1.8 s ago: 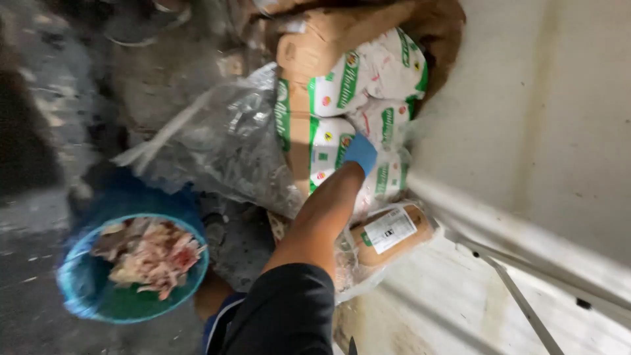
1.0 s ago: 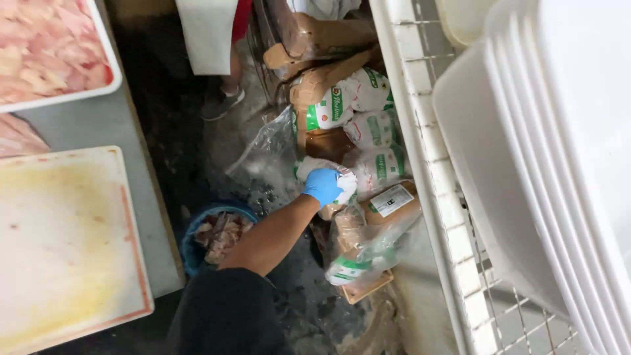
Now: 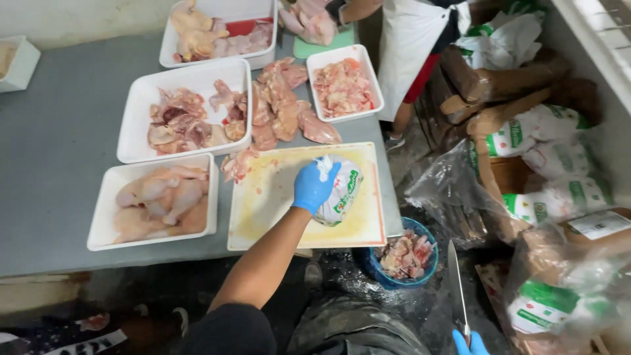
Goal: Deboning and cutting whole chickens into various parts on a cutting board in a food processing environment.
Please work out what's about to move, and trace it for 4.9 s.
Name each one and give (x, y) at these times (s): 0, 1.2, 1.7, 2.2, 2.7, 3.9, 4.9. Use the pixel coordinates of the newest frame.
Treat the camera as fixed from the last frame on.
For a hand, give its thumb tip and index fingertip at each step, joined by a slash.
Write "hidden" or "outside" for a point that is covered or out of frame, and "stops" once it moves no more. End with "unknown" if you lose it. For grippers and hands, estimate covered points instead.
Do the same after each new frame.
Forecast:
whole raw chicken: hidden hidden hidden (360, 194) (358, 191) (341, 180) (336, 186)
white and green plastic chicken bag: (335, 191) (319, 197) (325, 195) (338, 201) (341, 198) (533, 167) (514, 177)
large butcher knife: hidden (341, 179) (350, 172) (394, 233) (379, 239) (469, 322) (369, 189)
left hand: (338, 164)/(331, 174) (326, 158)/(311, 174) (320, 147)/(306, 163) (302, 180)/(297, 192) (317, 164)/(318, 181) (570, 200)/(560, 174) (300, 212)/(298, 210)

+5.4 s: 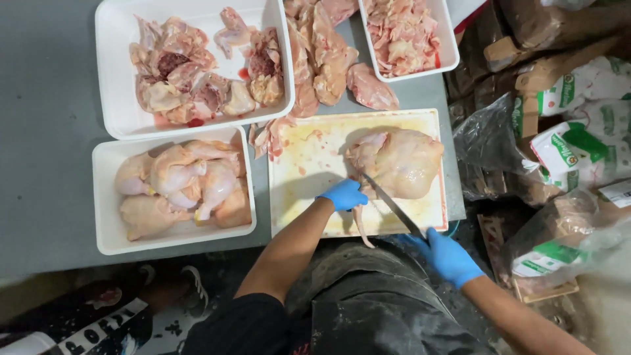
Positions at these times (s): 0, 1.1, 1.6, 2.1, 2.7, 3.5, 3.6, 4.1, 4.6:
whole raw chicken: (396, 164) (396, 170) (396, 170) (398, 176) (394, 180) (393, 158) (395, 156) (389, 162) (386, 162)
large butcher knife: (396, 210) (392, 201) (392, 210) (376, 213) (402, 245) (430, 232) (431, 223) (404, 210) (383, 203)
chicken wing: (360, 212) (354, 204) (349, 201) (354, 183) (283, 132) (154, 42) stops
chicken wing: hidden hidden hidden hidden hidden (361, 202) (363, 204) (335, 192) (332, 188)
left hand: (366, 205)/(357, 204) (351, 202)/(344, 199) (349, 192)/(344, 184) (362, 183)/(356, 182) (366, 157)/(386, 149) (375, 202)/(373, 203) (370, 208)/(372, 212) (361, 199)/(354, 201) (353, 205)/(348, 200)
right hand: (412, 240)/(425, 246) (412, 220)/(422, 226) (408, 220)/(422, 238) (381, 214)/(397, 232) (418, 270)/(417, 273) (443, 268)/(446, 268) (447, 259)/(454, 258) (434, 240)/(438, 231) (404, 224)/(415, 228)

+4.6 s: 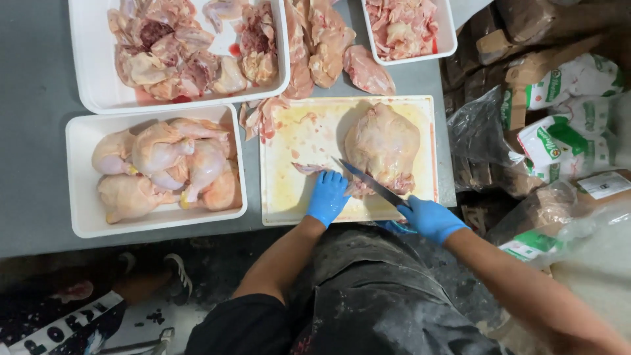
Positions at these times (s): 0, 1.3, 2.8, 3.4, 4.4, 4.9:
whole raw chicken: (382, 146) (374, 151) (399, 140) (415, 122) (363, 163) (362, 163)
large butcher knife: (378, 187) (446, 236) (392, 215) (415, 174) (393, 177) (400, 220)
chicken wing: (325, 173) (224, 22) stops
left hand: (346, 190)/(342, 185) (393, 173)/(402, 123) (375, 96)/(367, 125) (406, 82)/(395, 106) (378, 189)/(362, 143) (372, 186)/(363, 143)
right hand: (398, 208)/(409, 213) (454, 266)/(452, 281) (409, 244)/(394, 231) (429, 212)/(422, 210) (399, 210)/(404, 218) (409, 256)/(409, 263)

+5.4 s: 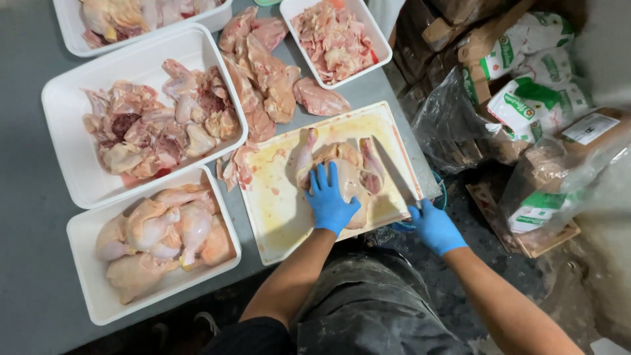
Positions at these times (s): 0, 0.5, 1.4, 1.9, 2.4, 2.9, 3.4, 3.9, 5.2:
whole raw chicken: (340, 179) (340, 179) (347, 177) (340, 178) (345, 182) (354, 181) (350, 183) stops
large butcher knife: (396, 177) (412, 204) (431, 221) (409, 224) (393, 222) (362, 173) (373, 177) (430, 168) (385, 193)
left hand: (354, 201)/(332, 165) (349, 210)/(331, 168) (366, 176)/(361, 172) (346, 174)/(349, 175) (350, 173)/(342, 173) (365, 192)/(354, 188) (354, 189)/(347, 187) (364, 183)/(360, 177) (306, 167)/(301, 163)
right hand: (410, 208)/(418, 211) (429, 235)/(436, 243) (450, 252)/(455, 251) (427, 266)/(429, 258) (405, 259)/(411, 263) (369, 205)/(373, 209) (389, 207)/(396, 210) (435, 210)/(443, 200) (408, 209)/(418, 226)

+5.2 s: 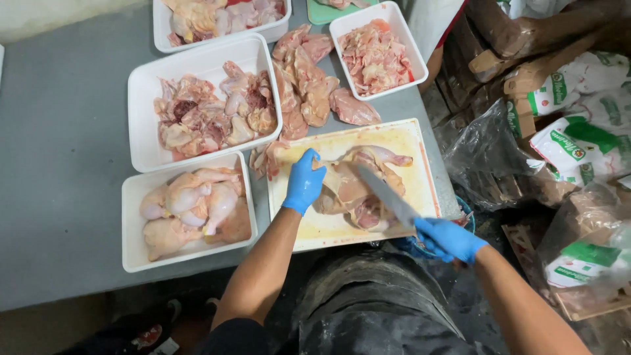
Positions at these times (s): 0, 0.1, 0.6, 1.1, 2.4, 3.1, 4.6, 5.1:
whole raw chicken: (359, 187) (360, 188) (348, 186) (353, 182) (363, 164) (375, 164) (385, 166) (390, 169)
large butcher knife: (392, 201) (371, 197) (369, 253) (417, 234) (372, 203) (420, 256) (441, 217) (436, 227)
piece of chicken skin: (323, 166) (328, 165) (296, 171) (301, 192) (320, 176) (340, 170) (353, 195) (346, 201)
left hand: (322, 167)/(318, 163) (332, 169)/(328, 164) (275, 158)/(274, 155) (341, 203)/(343, 210) (350, 197)/(349, 200) (351, 162)/(344, 153) (360, 202)/(359, 196) (370, 187)/(373, 186)
right hand: (412, 220)/(421, 239) (388, 213)/(397, 231) (394, 255)/(415, 270) (436, 255)/(449, 265) (383, 213)/(399, 219) (433, 290)/(445, 290) (444, 253)/(448, 262) (435, 258)/(439, 267)

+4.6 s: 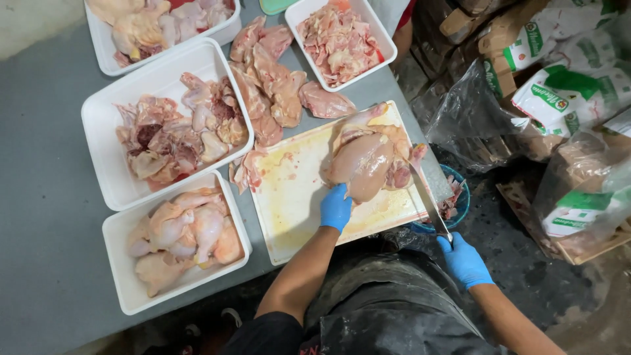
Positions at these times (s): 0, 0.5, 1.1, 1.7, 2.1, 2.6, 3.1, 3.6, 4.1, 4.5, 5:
whole raw chicken: (367, 160) (372, 161) (368, 173) (367, 171) (367, 171) (367, 171) (367, 171) (367, 171) (359, 172) (363, 172) (346, 172)
large butcher knife: (431, 202) (428, 212) (427, 209) (343, 205) (381, 246) (374, 253) (421, 248) (505, 276) (514, 290) (513, 282) (508, 252)
piece of chicken skin: (340, 191) (334, 198) (328, 205) (337, 212) (320, 219) (314, 197) (311, 200) (421, 229) (454, 211) stops
left hand: (348, 198)/(346, 192) (356, 180)/(359, 179) (350, 211)/(349, 208) (325, 231)/(335, 223) (292, 232)/(292, 230) (293, 215)/(302, 208) (309, 216)/(309, 194) (442, 233)/(434, 235) (383, 188)/(386, 178) (401, 181)/(401, 156) (351, 210)/(356, 206)
right hand: (438, 238)/(445, 246) (431, 244)/(437, 251) (431, 245)/(435, 253) (361, 231)/(372, 236) (391, 278)/(404, 287) (385, 289)/(393, 297) (435, 283)/(441, 295) (504, 298)/(507, 301) (512, 310)/(515, 321) (511, 300)/(514, 314) (511, 278)/(513, 285)

